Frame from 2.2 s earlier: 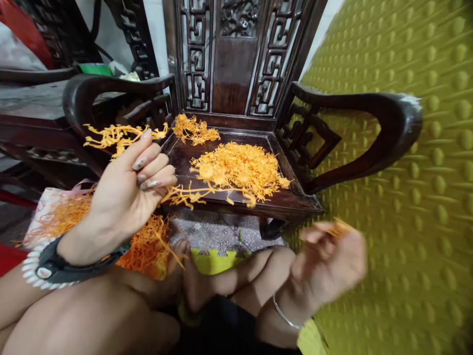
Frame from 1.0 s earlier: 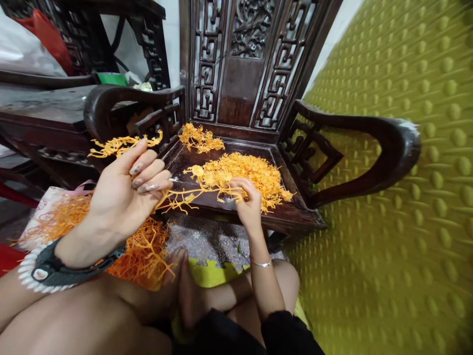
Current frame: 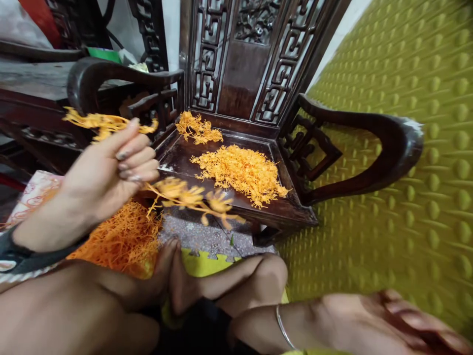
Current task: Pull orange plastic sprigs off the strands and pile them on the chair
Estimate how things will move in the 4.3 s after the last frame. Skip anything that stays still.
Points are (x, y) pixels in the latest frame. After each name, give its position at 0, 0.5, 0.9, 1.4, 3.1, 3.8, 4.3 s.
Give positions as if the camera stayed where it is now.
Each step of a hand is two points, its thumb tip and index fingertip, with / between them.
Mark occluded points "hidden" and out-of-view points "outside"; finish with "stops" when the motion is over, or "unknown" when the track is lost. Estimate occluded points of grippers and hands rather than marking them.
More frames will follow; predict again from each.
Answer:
orange plastic branching strand: (140, 158) (162, 161) (172, 163) (179, 170) (108, 127) (114, 142) (177, 184)
left hand: (138, 128)/(121, 157) (165, 134)/(149, 156) (174, 140)/(158, 158) (182, 147)/(167, 163) (158, 97)/(149, 163) (126, 119)/(104, 150) (183, 160)/(165, 176)
right hand: outside/(437, 315) (220, 165)/(219, 175) (218, 168)/(221, 168) (255, 159)/(228, 170) (326, 201)/(311, 186) (214, 176)/(212, 177) (253, 169)/(232, 187)

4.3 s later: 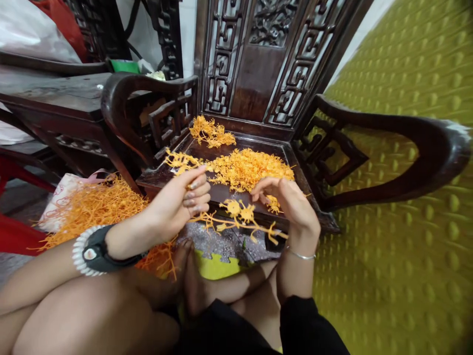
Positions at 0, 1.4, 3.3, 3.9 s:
orange plastic branching strand: (200, 192) (187, 186) (183, 192) (210, 193)
left hand: (205, 168)/(190, 186) (187, 165)/(169, 183) (193, 173)/(172, 192) (196, 148)/(230, 194)

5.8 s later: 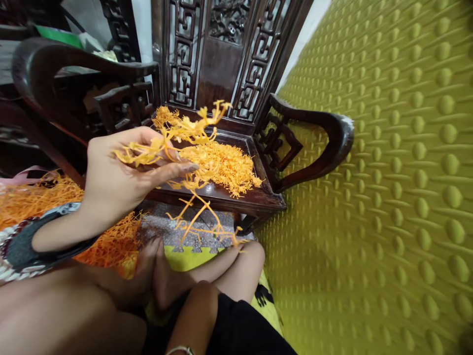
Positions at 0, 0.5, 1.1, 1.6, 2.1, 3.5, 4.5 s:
orange plastic branching strand: (181, 158) (186, 171) (193, 187) (189, 204) (156, 137) (163, 160) (172, 158)
left hand: (189, 166)/(170, 159) (196, 174)/(182, 169) (199, 164)/(202, 181) (207, 180)/(198, 188) (149, 142)/(148, 164) (174, 142)/(180, 158) (181, 146)/(183, 156)

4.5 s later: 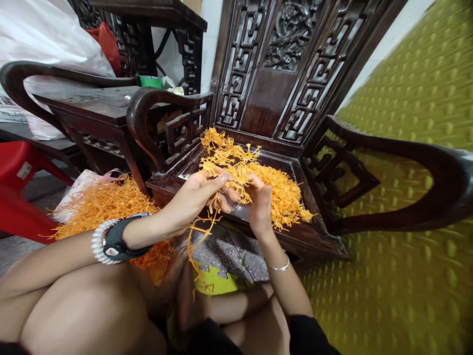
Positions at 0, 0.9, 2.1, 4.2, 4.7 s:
orange plastic branching strand: (222, 185) (242, 214) (230, 206) (225, 218) (225, 220)
left hand: (234, 176)/(233, 186) (253, 215)/(247, 223) (240, 189)/(222, 203) (232, 221)/(206, 232) (245, 220)/(225, 235)
right hand: (263, 184)/(239, 187) (275, 212)/(271, 237) (261, 171)/(263, 174) outside/(294, 341) outside

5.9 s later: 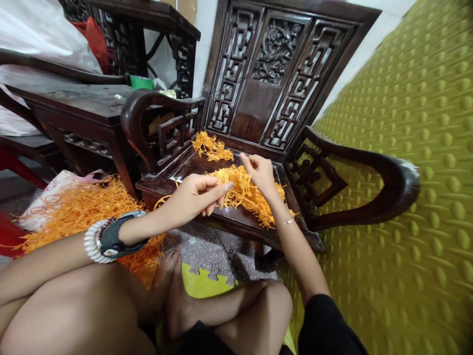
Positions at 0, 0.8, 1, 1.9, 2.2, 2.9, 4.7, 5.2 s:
orange plastic branching strand: (218, 192) (228, 231) (226, 227) (213, 219) (205, 250) (196, 198) hidden hidden
left hand: (232, 185)/(218, 205) (239, 232)/(209, 240) (237, 229)/(207, 238) (229, 221)/(210, 234) (233, 221)/(209, 235) (210, 172)/(211, 180) unknown

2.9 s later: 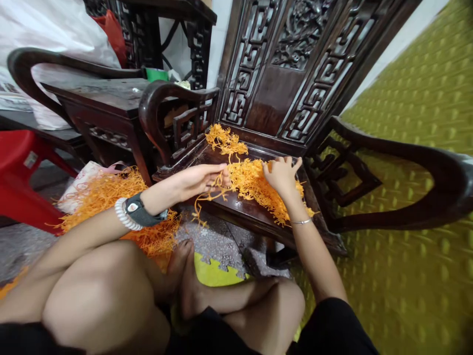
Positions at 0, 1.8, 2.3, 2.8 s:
small bunch of orange plastic sprigs: (225, 140) (225, 140) (227, 140) (227, 126)
right hand: (265, 163)/(268, 167) (246, 156)/(244, 145) (223, 144)/(226, 141) (235, 114)/(236, 117)

